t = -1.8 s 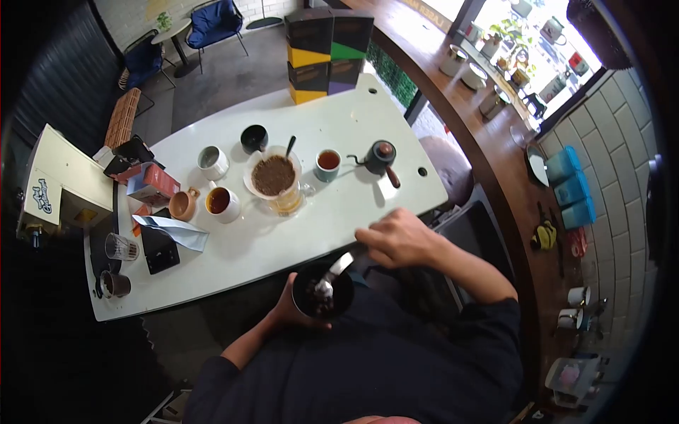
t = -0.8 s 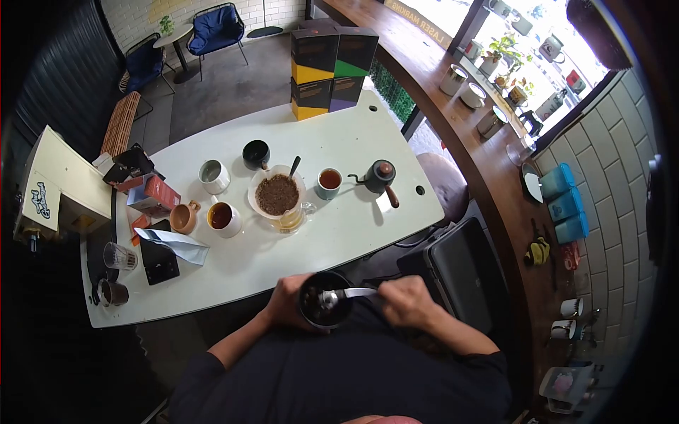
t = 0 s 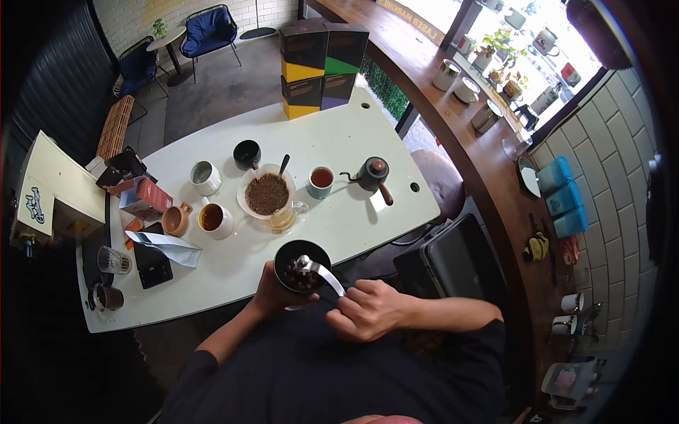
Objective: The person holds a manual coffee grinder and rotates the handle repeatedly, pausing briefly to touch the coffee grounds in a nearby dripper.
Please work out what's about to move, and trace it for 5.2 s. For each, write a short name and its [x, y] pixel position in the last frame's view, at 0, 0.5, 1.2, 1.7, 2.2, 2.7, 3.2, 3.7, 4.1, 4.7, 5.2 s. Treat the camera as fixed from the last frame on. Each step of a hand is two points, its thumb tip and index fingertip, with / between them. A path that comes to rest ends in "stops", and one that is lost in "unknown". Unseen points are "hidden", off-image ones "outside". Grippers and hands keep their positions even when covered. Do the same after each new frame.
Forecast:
black manual coffee grinder: [301, 268] [326, 276] [304, 295] [299, 286] [297, 271] [317, 310] [306, 310] [338, 274] [342, 301] [333, 275] [320, 310]
left hand: [321, 300]/[307, 269] [320, 293]/[318, 274] [312, 334]/[311, 283] [311, 318]/[299, 268] [314, 294]/[310, 264] [321, 344]/[325, 287] [318, 335]/[313, 289] [336, 284]/[336, 263] [340, 331]/[341, 274] [338, 286]/[333, 265] [328, 341]/[322, 287]
right hand: [338, 321]/[350, 314] [279, 354]/[282, 343] [298, 222]/[296, 219] [361, 291]/[357, 284] [306, 330]/[317, 326] [237, 275]/[238, 265] [362, 282]/[362, 271] [309, 345]/[319, 340] [281, 254]/[276, 243] [314, 344]/[318, 338] [259, 265]/[252, 257]

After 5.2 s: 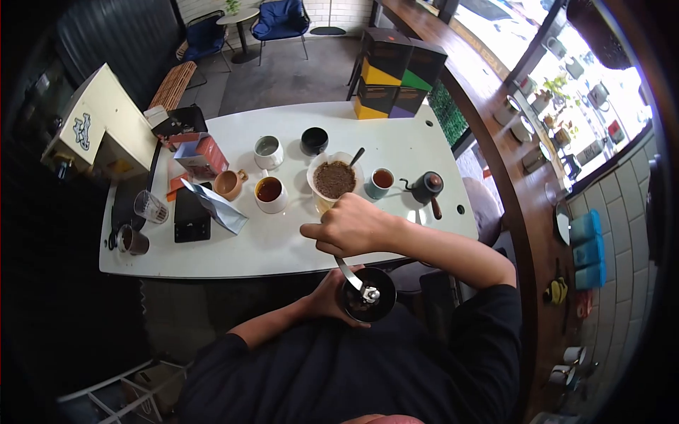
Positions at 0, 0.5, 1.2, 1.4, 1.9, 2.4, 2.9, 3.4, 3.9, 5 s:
black manual coffee grinder: [368, 295] [348, 298] [324, 274] [318, 266] [332, 255] [322, 285] [340, 298] [322, 280] [335, 278] [359, 321]
left hand: [363, 328]/[372, 274] [348, 329]/[349, 280] [337, 299]/[323, 263] [333, 286]/[323, 266] [343, 278]/[332, 252] [325, 318]/[321, 271] [339, 330]/[347, 280] [337, 309]/[324, 271] [346, 290]/[341, 278] [354, 351]/[360, 312]
right hand: [324, 238]/[319, 230] [378, 245]/[378, 238] [368, 322]/[369, 314] [352, 318]/[357, 310] [277, 316]/[270, 308] [314, 217]/[307, 212] [377, 249]/[376, 240] [379, 302]/[380, 293] [338, 341]/[342, 332] [326, 258]/[324, 253]

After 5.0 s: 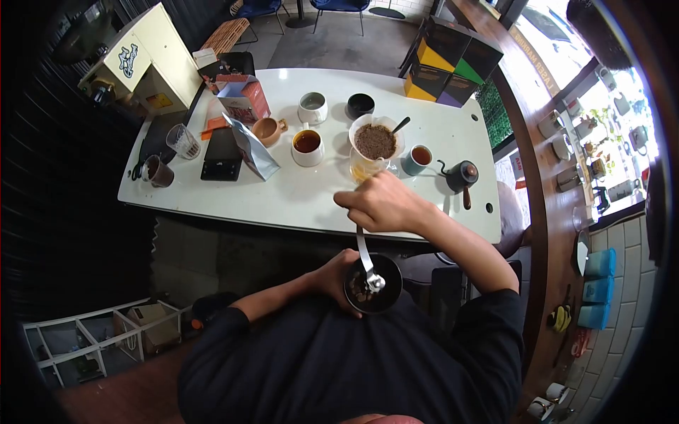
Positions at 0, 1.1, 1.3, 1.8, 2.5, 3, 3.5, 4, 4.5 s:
black manual coffee grinder: [372, 284] [347, 272] [350, 255] [357, 241] [381, 273] [352, 251] [353, 252] [356, 227] [369, 249]
left hand: [359, 316]/[375, 277] [335, 306]/[351, 252] [350, 292]/[354, 237] [356, 279]/[357, 232] [370, 281]/[383, 243] [351, 284]/[352, 230] [352, 284]/[355, 233] [340, 249]/[362, 212] [369, 277]/[367, 232]
right hand: [355, 209]/[354, 204] [410, 274]/[413, 267] [407, 286]/[411, 279] [407, 285]/[413, 278] [302, 253]/[307, 241] [411, 254]/[408, 243] [407, 272]/[410, 265] [419, 251]/[417, 241] [432, 250]/[427, 243]

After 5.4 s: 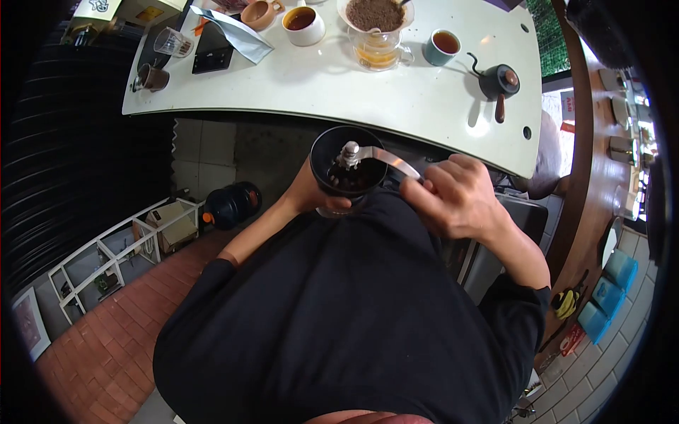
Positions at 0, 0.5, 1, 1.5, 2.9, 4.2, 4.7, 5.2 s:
black manual coffee grinder: [347, 166] [331, 179] [342, 160] [337, 174] [334, 179] [332, 139] [381, 117] [389, 122]
left hand: [350, 206]/[351, 147] [351, 234]/[342, 163] [335, 204]/[353, 145] [326, 221]/[343, 148] [337, 234]/[337, 159] [350, 188]/[340, 129] [383, 155]/[383, 102] [382, 167]/[390, 106]
right hand: [423, 190]/[415, 186] [421, 188]/[414, 189] [418, 201]/[411, 205] [407, 226]/[404, 240] [393, 255]/[396, 273] [419, 173]/[400, 151] [457, 132]/[457, 119] [476, 104]/[470, 89]

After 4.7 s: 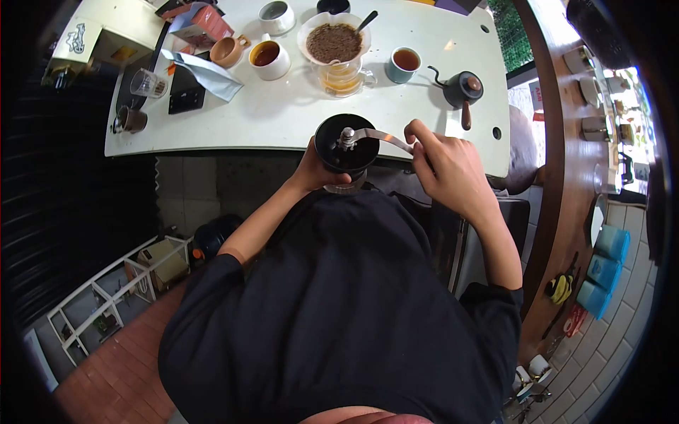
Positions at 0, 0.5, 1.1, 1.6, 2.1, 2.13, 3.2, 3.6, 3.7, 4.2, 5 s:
black manual coffee grinder: [347, 147] [355, 151] [356, 155] [352, 161] [362, 182] [361, 181] [340, 218] [327, 189] [331, 186] [357, 228] [378, 201]
left hand: [353, 182]/[349, 129] [353, 194]/[356, 132] [352, 202]/[345, 138] [356, 196]/[355, 144] [375, 233]/[370, 172] [374, 225]/[366, 167] [341, 231]/[340, 186] [318, 228]/[332, 164] [323, 229]/[339, 169] [347, 274]/[367, 207] [370, 222]/[366, 188]
right hand: [419, 151]/[418, 140] [435, 121]/[426, 109] [428, 193]/[415, 175] [409, 194]/[408, 196] [375, 274]/[389, 292] [368, 271]/[379, 287] [331, 113]/[299, 92] [396, 229]/[398, 234] [385, 245]/[395, 259] [268, 163]/[229, 144] [353, 285]/[373, 298]

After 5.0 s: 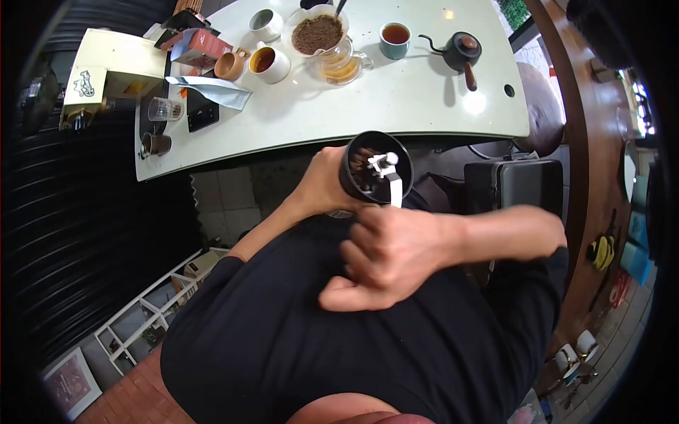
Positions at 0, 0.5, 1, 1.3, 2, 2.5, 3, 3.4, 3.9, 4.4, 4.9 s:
black manual coffee grinder: [375, 170] [382, 192] [346, 163] [355, 137] [377, 179] [360, 153] [386, 130] [376, 109] [377, 152] [389, 157] [368, 136]
left hand: [378, 195]/[370, 163] [366, 235]/[386, 181] [341, 214]/[339, 150] [339, 165]/[358, 132] [384, 200]/[405, 140] [366, 205]/[364, 146] [396, 159]/[388, 136] [385, 159]/[387, 133] [363, 210]/[390, 154] [363, 210]/[388, 140] [360, 193]/[373, 116]
right hand: [353, 254]/[371, 265] [313, 98]/[271, 82] [430, 183]/[427, 173] [400, 182]/[414, 192] [293, 90]/[256, 75] [436, 156]/[429, 144] [364, 238]/[381, 234] [270, 212]/[262, 195] [268, 82]/[243, 83] [400, 48]/[372, 29] [458, 158]/[453, 149]

